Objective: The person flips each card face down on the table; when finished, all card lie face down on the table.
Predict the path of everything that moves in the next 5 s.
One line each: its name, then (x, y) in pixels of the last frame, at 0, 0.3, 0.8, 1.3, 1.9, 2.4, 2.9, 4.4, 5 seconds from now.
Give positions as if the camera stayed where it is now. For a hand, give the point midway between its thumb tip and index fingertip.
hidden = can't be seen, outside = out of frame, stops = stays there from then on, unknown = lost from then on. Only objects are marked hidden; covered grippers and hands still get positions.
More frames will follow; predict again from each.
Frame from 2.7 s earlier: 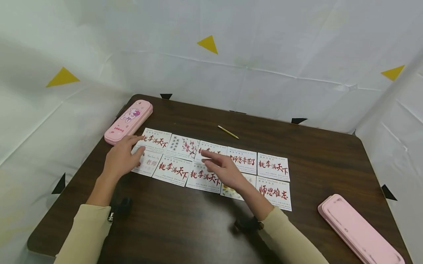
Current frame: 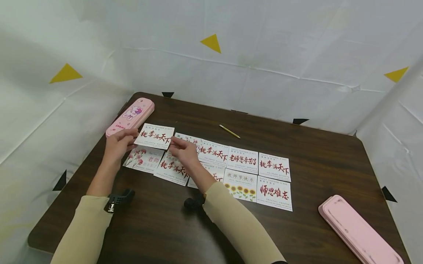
left hand: (140, 132) (143, 132) (143, 127) (145, 125) (149, 127) (152, 130) (152, 132) (176, 141) (176, 140)
right hand: (174, 143) (175, 141) (176, 137) (177, 139) (172, 141) (171, 142) (171, 142) (202, 148) (202, 147)

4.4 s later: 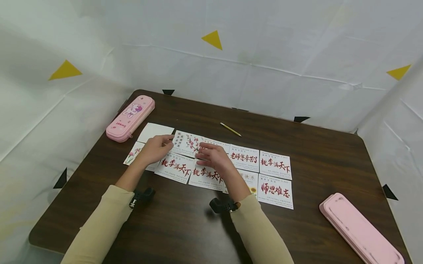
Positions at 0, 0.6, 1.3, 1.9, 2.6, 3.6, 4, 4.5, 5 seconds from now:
white card with red blossoms: (186, 144) (186, 143) (186, 143) (185, 141) (187, 135) (184, 134) (183, 138) (184, 141) (185, 142)
left hand: (177, 139) (176, 138) (176, 138) (175, 135) (173, 135) (170, 127) (172, 132) (177, 135) (177, 135)

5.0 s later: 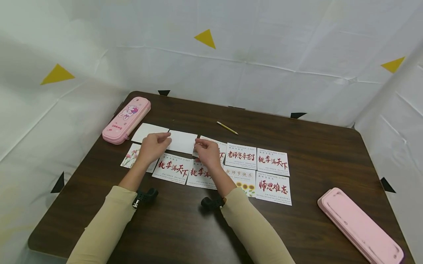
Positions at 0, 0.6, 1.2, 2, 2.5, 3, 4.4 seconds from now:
white card with red calligraphy: (210, 150) (210, 150) (209, 150) (211, 150) (210, 150) (211, 150) (209, 141)
left hand: (174, 136) (176, 135) (201, 140) (203, 142) (203, 142) (202, 143) (195, 141)
right hand: (198, 142) (206, 140) (226, 148) (226, 151) (228, 149) (228, 149) (227, 144)

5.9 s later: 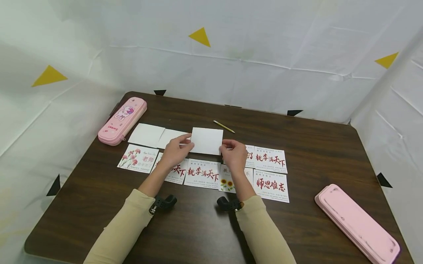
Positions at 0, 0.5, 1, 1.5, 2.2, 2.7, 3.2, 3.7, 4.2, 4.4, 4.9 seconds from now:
white card with six red characters: (241, 155) (241, 155) (241, 155) (241, 155) (236, 154) (237, 154) (237, 154) (236, 154) (237, 146) (238, 144) (239, 142)
left hand: (195, 138) (196, 140) (197, 140) (210, 145) (225, 150) (226, 150) (225, 150) (225, 149) (221, 144) (222, 144) (223, 138)
right hand: (223, 144) (222, 147) (222, 146) (245, 150) (251, 153) (254, 154) (254, 155) (254, 154) (252, 153) (253, 150) (255, 143)

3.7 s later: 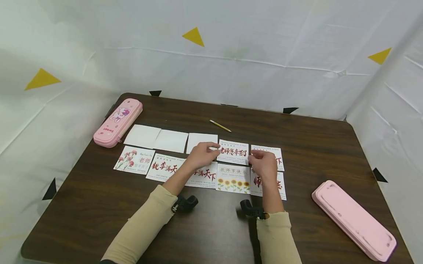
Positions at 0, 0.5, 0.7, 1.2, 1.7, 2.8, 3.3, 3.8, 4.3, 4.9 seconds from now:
white card with six red characters: (233, 153) (233, 145) (234, 143) (235, 141) (236, 141) (232, 145) stops
left hand: (221, 148) (217, 144) (218, 143) (220, 138) (220, 140) (220, 143) (219, 143) (231, 146) (252, 154) (255, 153)
right hand: (251, 153) (249, 151) (249, 148) (251, 142) (252, 140) (246, 145) (245, 146) (275, 148) (285, 157) (285, 158)

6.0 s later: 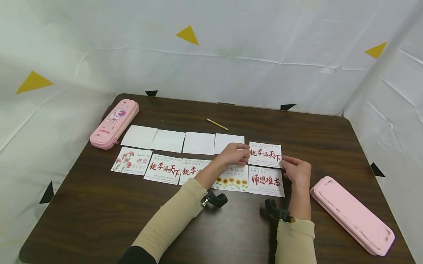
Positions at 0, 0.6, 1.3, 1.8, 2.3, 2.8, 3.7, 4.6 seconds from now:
white card with red calligraphy: (265, 155) (267, 154) (268, 151) (265, 147) (264, 145) (264, 147) (260, 147) (260, 147)
left hand: (250, 149) (251, 150) (251, 148) (249, 142) (248, 141) (247, 144) stops
right hand: (281, 157) (282, 157) (282, 150) (280, 144) (279, 143) stops

